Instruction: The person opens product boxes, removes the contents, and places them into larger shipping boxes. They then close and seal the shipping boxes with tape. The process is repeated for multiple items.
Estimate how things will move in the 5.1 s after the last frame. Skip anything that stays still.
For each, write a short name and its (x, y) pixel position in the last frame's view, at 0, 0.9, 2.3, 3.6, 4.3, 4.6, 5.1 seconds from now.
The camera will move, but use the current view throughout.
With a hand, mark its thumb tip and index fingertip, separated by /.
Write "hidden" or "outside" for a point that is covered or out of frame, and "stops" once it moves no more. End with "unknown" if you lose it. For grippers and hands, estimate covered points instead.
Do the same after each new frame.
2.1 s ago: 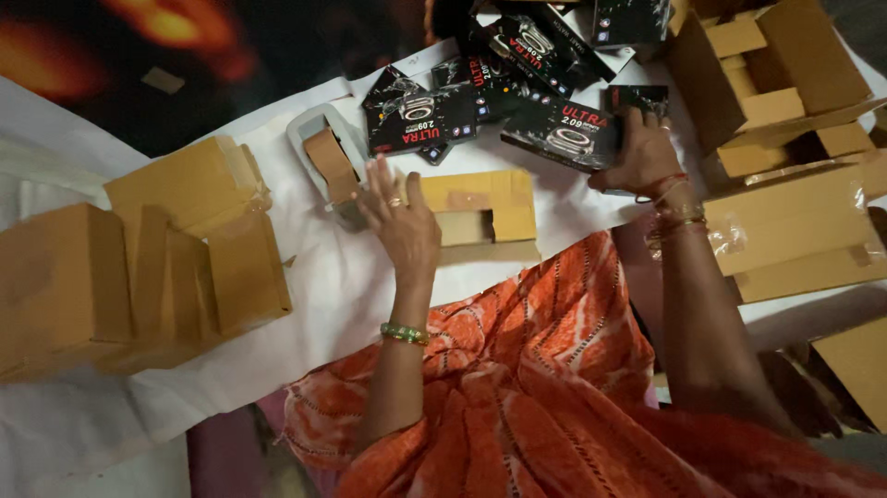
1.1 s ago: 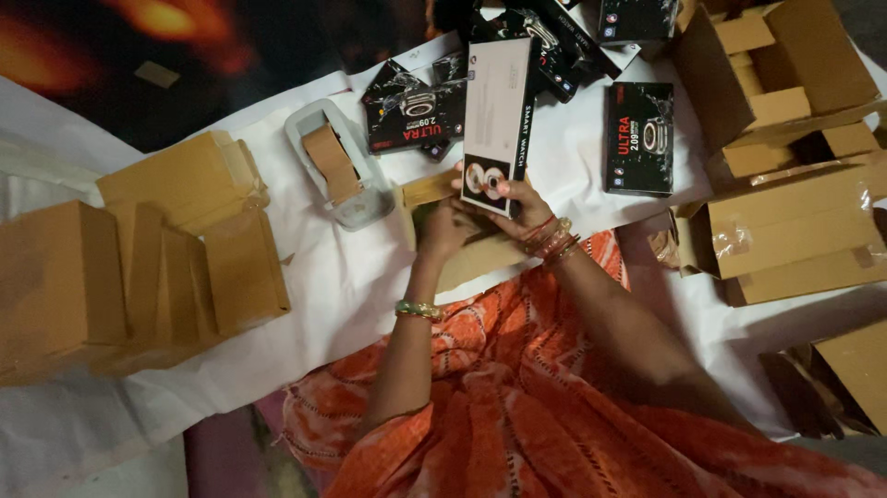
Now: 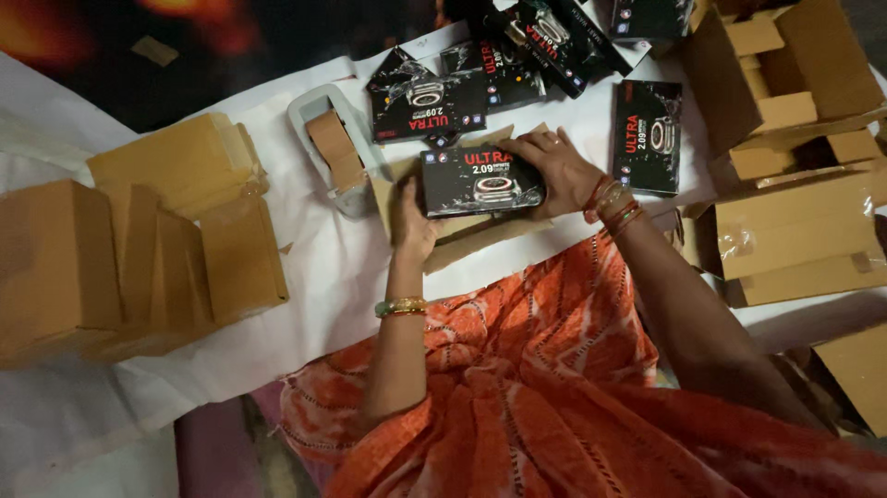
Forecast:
small brown cardboard shipping box: (464, 208) (453, 198) (463, 192) (463, 191) (471, 189) stops
black Ultra smartwatch box: (481, 180) (458, 198) (473, 192) hidden hidden hidden hidden
left hand: (410, 178)/(423, 167) (405, 208)/(401, 186) (456, 196)/(428, 161) (441, 209)/(431, 187) (482, 234)/(449, 199) (483, 230)/(457, 192) (488, 227)/(460, 184)
right hand: (526, 222)/(498, 143) (496, 208)/(476, 167) (527, 126)/(529, 92) (508, 188)/(504, 152) (436, 184)/(432, 158) (356, 172)/(385, 163) (383, 175)/(378, 163)

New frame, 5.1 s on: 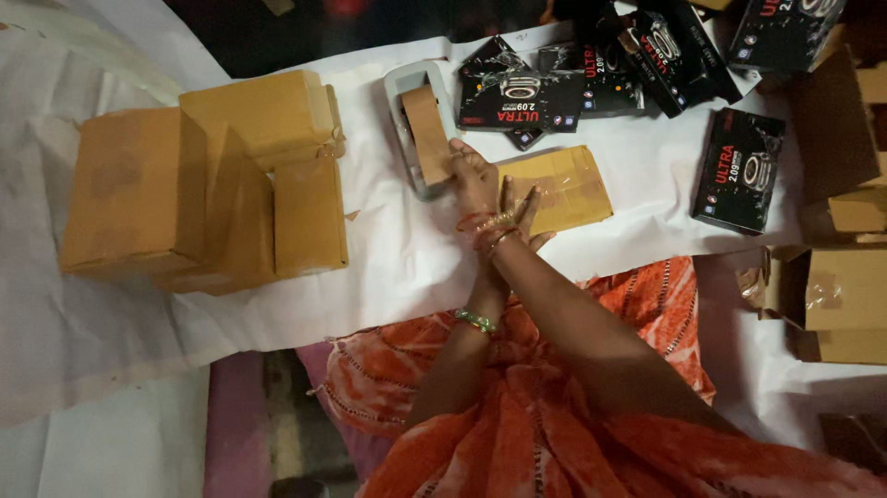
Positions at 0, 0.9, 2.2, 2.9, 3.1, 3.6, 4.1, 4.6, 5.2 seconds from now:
strip of brown tape: (441, 173) (446, 174) (537, 196) (533, 194) (532, 194) (530, 193) (535, 196) hidden hidden
left hand: (554, 235)/(537, 186) (551, 239)/(529, 191) (553, 241)/(512, 184) (538, 252)/(525, 186) (544, 248)/(528, 185) (538, 245)/(532, 197) (517, 253)/(507, 198) (528, 219)/(498, 168) (490, 191)/(476, 179)
right hand: (457, 164)/(453, 152) (458, 176)/(466, 174) (550, 187)/(570, 126) (526, 230)/(526, 191) (525, 235)/(527, 194) (546, 215)/(551, 184) (561, 256)/(571, 197) (608, 207)/(629, 155) (504, 223)/(506, 184)

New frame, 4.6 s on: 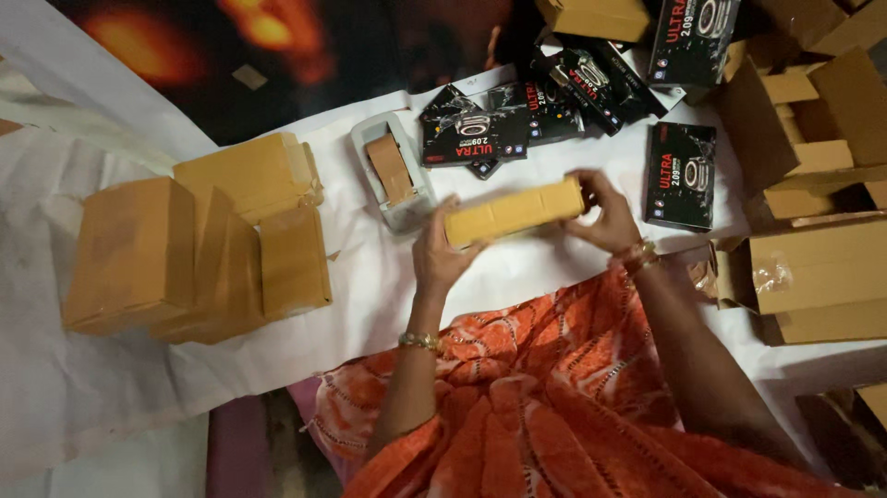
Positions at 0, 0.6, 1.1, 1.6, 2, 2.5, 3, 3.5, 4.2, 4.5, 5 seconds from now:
small brown cardboard shipping box: (513, 212) (512, 222) (504, 223) (521, 227) (321, 197) (290, 252) stops
black Ultra smartwatch box lid: (681, 176) (681, 176) (681, 176) (681, 176) (681, 176) (681, 176) (681, 176) (681, 176) (612, 188) (522, 206) (526, 207)
left hand: (488, 239)/(454, 197) (455, 219)/(443, 209) (457, 220)/(442, 208) (488, 233)/(475, 230) (293, 254)/(296, 249) (257, 271)/(230, 290) (486, 231)/(477, 216) (482, 234)/(479, 225) (492, 228)/(485, 224) (509, 223)/(507, 218) (511, 218)/(512, 217)
right hand: (557, 220)/(568, 173) (470, 246)/(467, 210) (525, 199)/(539, 163) (579, 178)/(571, 179) (589, 183)/(580, 187) (578, 194)/(572, 198) (631, 140)/(644, 128) (795, 123)/(829, 113) (582, 218)/(636, 170) (522, 244)/(537, 200) (523, 234)/(532, 197)

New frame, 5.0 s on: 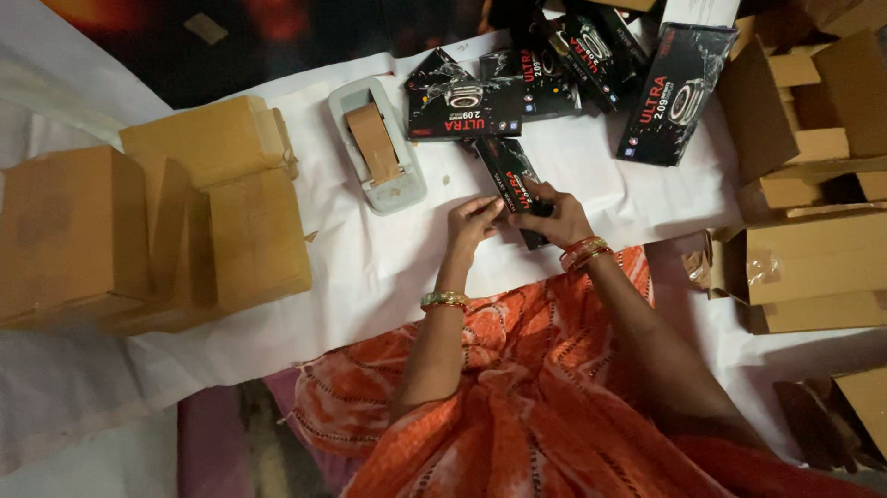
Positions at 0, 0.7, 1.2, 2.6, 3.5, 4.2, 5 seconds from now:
black Ultra smartwatch box lid: (518, 191) (518, 180) (566, 165) (583, 177) stops
smartwatch body: hidden (480, 170) (480, 170) (463, 180) (487, 147) (533, 169) (494, 150)
left hand: (500, 202)/(500, 201) (487, 204)/(487, 201) (483, 207)/(479, 203) (478, 218)/(472, 213) stops
right hand: (514, 221)/(524, 180) (534, 210)/(533, 178) (581, 191)/(579, 165) (473, 192)/(460, 170) (489, 144)/(483, 129) (574, 132)/(508, 127) (487, 173)/(490, 154)

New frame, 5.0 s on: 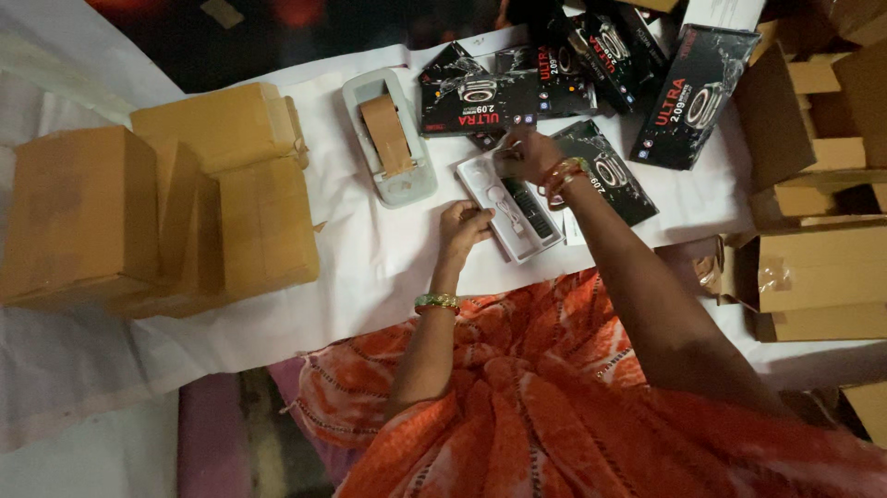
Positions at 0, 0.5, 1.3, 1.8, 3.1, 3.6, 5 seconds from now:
smartwatch body: (510, 147) (480, 173) stops
white charging cable: (506, 210) (504, 207) (501, 203) (505, 192) (506, 211) stops
black watch strap: (528, 208) (528, 208) (528, 208) hidden (521, 198) (529, 205) (559, 172)
right hand: (503, 169)/(506, 151) (479, 174)/(482, 160) (506, 218)/(522, 215) (514, 204)/(520, 186) (542, 200)/(524, 181) (540, 221)/(513, 170) (557, 178)/(561, 162)

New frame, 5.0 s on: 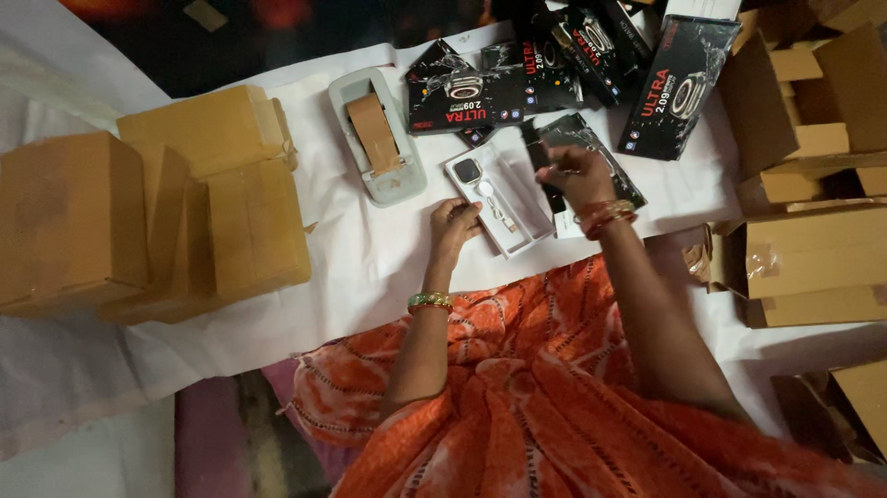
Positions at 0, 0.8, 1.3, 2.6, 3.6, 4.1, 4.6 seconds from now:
black Ultra smartwatch box lid: (586, 167) (586, 167) (586, 167) (586, 167) (490, 189) stops
black watch strap: (543, 166) (511, 198) (515, 200) hidden hidden hidden hidden
small white paper leaflet: (567, 221) (564, 208) (562, 202) (500, 199) hidden hidden hidden
left hand: (477, 204)/(473, 203) (478, 204)/(474, 205) (477, 204)/(474, 203) (476, 202)/(473, 203) (464, 200)/(471, 201) stops
right hand: (542, 173)/(546, 156) (518, 202)/(521, 191) (569, 184)/(570, 185) (512, 205)/(512, 189) (494, 232)/(515, 180) (497, 245)/(504, 187) (496, 261)/(495, 195)

